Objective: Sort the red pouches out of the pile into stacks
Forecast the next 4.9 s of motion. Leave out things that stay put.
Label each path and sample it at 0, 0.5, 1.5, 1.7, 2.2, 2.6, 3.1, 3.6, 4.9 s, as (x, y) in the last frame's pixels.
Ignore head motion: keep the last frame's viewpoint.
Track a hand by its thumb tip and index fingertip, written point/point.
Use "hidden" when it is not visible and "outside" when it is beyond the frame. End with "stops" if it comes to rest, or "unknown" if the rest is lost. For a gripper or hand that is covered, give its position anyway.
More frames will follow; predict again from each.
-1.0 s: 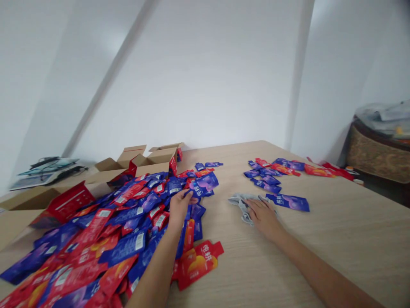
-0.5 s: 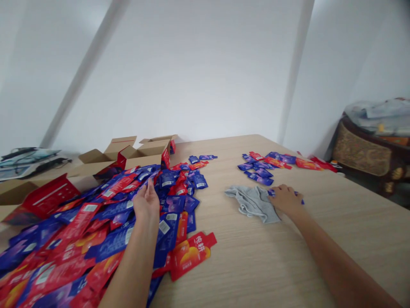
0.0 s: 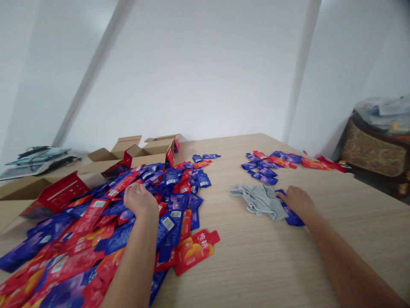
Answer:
gray cloth: (259, 201) (259, 201) (254, 210) (258, 210) (260, 195) (239, 208) (247, 209) (249, 203) (258, 192)
purple pouch: (290, 211) (280, 198) (228, 212) (232, 214) (230, 201) (234, 219) (233, 222) (200, 192) (207, 188)
purple pouch: (266, 179) (266, 179) (266, 179) (266, 179) (266, 179) (266, 179) (266, 179) (266, 179) (236, 210)
left hand: (136, 185)/(134, 182) (209, 184)/(209, 179) (235, 216)/(235, 226) (234, 219)/(235, 228) (225, 209)/(231, 201) (235, 224)/(238, 223) (236, 221)/(232, 216) (201, 193)/(199, 189) (224, 212)/(225, 209)
right hand: (276, 193)/(288, 194) (280, 176)/(276, 176) (236, 206)/(231, 202) (238, 206)/(234, 204) (261, 192)/(257, 190) (238, 205)/(232, 200) (239, 206)/(235, 204) (248, 189)/(247, 185) (262, 191)/(257, 184)

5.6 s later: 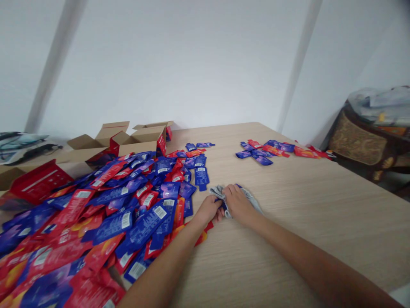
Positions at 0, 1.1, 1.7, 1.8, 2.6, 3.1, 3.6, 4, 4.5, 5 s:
gray cloth: (242, 197) (249, 197) (256, 194) (261, 200) (261, 200) (263, 204) (251, 205) (265, 201) (243, 208) (249, 207)
purple pouch: (222, 204) (225, 204) (197, 178) (196, 174) (199, 170) stops
purple pouch: (263, 160) (263, 160) (263, 160) (264, 160) (225, 176) (225, 196) (226, 207) (231, 193) (227, 202) (223, 208)
left hand: (227, 203)/(227, 207) (225, 207)/(223, 200) (196, 183)/(188, 180) (196, 185)/(188, 181) (204, 180)/(210, 187) (221, 205)/(221, 204) (230, 211)/(229, 214) (222, 196)/(225, 198) (222, 207)/(229, 204) (224, 208)/(227, 202)
right hand: (229, 198)/(225, 194) (234, 196)/(230, 193) (253, 175)/(255, 171) (256, 171)/(258, 164) (245, 176)/(236, 173) (253, 181)/(251, 178) (231, 196)/(229, 194) (254, 180)/(253, 180) (232, 191)/(229, 188) (230, 199)/(225, 196)

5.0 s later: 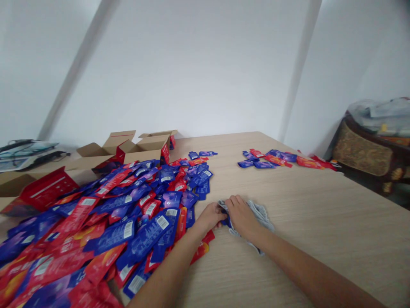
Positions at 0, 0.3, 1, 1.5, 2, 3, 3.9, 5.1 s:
gray cloth: (252, 217) (268, 207) (270, 210) (265, 208) (275, 198) (245, 220) (259, 215) (263, 216)
purple pouch: (225, 217) (226, 204) (209, 180) stops
purple pouch: (246, 163) (246, 163) (246, 163) (240, 166) (225, 224) (226, 202) (235, 212) (215, 196)
left hand: (227, 218)/(229, 211) (215, 206)/(216, 200) (214, 206)/(209, 196) (216, 206)/(213, 198) (228, 215)/(225, 205) (224, 211)/(221, 204) (227, 227)/(231, 210) (214, 195)/(210, 207)
right hand: (233, 208)/(227, 206) (255, 194)/(250, 190) (249, 183)/(251, 178) (236, 172)/(236, 166) (253, 205)/(248, 196) (234, 201)/(230, 190) (245, 196)/(240, 192) (246, 194)/(243, 193)

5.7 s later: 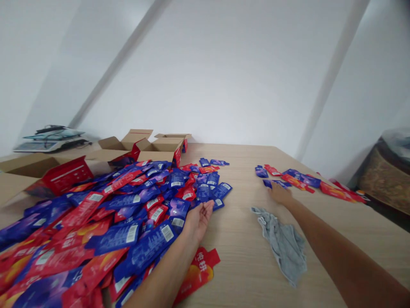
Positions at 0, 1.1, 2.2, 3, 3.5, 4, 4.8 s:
gray cloth: (283, 243) (264, 246) (268, 246) (259, 245) (273, 242) (277, 237) (277, 237)
purple pouch: (277, 184) (242, 234) (244, 228) (238, 230) (244, 227) (235, 196) (213, 207)
purple pouch: (261, 172) (261, 172) (261, 172) (261, 172) (261, 172) (261, 172) (252, 172)
left hand: (205, 205)/(206, 201) (236, 240)/(227, 224) (237, 233)/(235, 237) (232, 236)/(232, 227) (232, 229)/(228, 221) (218, 201)/(218, 206) (226, 218)/(227, 223)
right hand: (268, 187)/(268, 182) (253, 221)/(248, 214) (261, 219)/(255, 215) (243, 224)/(239, 221) (260, 217)/(255, 211) (237, 198)/(233, 199) (252, 179)/(252, 175)

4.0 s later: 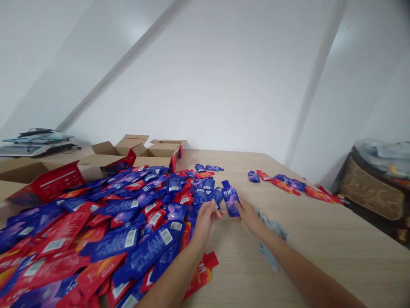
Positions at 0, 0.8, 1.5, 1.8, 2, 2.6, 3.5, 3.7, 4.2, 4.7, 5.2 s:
gray cloth: (271, 239) (271, 239) (309, 290) (321, 288) (264, 240) (264, 225) (267, 224) (255, 234) (251, 244) (268, 231) (268, 231)
purple pouch: (231, 200) (210, 211) (210, 211) (210, 211) (210, 211) (210, 211) (210, 211) (210, 211) (210, 211) (210, 211) hidden
purple pouch: (254, 177) (246, 178) (254, 226) (258, 229) (246, 227) (247, 226) (234, 219) (234, 222) (252, 224) (237, 215) (234, 192)
left hand: (216, 203)/(216, 209) (223, 221)/(225, 225) (223, 223)/(225, 222) (237, 240)/(242, 223) (244, 249)/(248, 234) (244, 248)/(246, 234) (233, 241)/(242, 237) (236, 242)/(237, 226) (238, 244)/(241, 243) (225, 222)/(229, 229) (213, 209)/(209, 210)
right hand: (233, 202)/(229, 203) (246, 184)/(246, 180) (272, 252)/(263, 229) (287, 240)/(279, 230) (255, 216)/(256, 204) (254, 222)/(246, 212) (272, 208)/(267, 207) (249, 219)/(245, 212) (242, 227)/(237, 224) (257, 225)/(247, 205) (235, 189)/(232, 192)

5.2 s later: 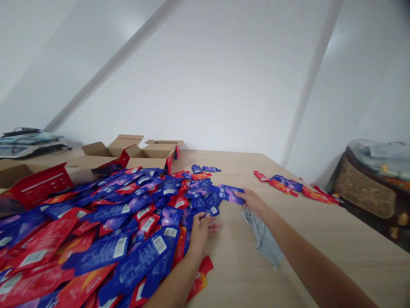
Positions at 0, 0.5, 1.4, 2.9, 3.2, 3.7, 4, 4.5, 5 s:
gray cloth: (265, 237) (265, 237) (265, 237) (234, 237) (241, 229) (264, 227) (235, 250) (245, 229) (240, 225)
purple pouch: (232, 194) (220, 201) (220, 201) (220, 201) (220, 201) (220, 201) (220, 201) (220, 201) hidden
red pouch: (261, 176) (260, 175) (244, 201) (231, 256) (236, 246) (248, 244) (257, 242) (240, 247) hidden
red pouch: (282, 187) (287, 188) (285, 207) (286, 218) (286, 218) (286, 218) (286, 218) (286, 218) (283, 216)
purple pouch: (281, 180) (280, 178) (274, 195) (269, 201) stops
left hand: (210, 213)/(206, 214) (216, 214)/(214, 218) (219, 216)/(218, 220) (236, 247)/(235, 257) (234, 249)/(236, 255) (231, 249)/(236, 238) (234, 250)/(232, 238) (236, 247)/(233, 237) unknown
right hand: (233, 192)/(230, 195) (265, 178)/(265, 175) (261, 212)/(255, 203) (238, 236)/(236, 235) (242, 231)/(240, 231) (269, 214)/(270, 222) (239, 237)/(238, 236) (247, 228)/(245, 225) (273, 218)/(273, 210)

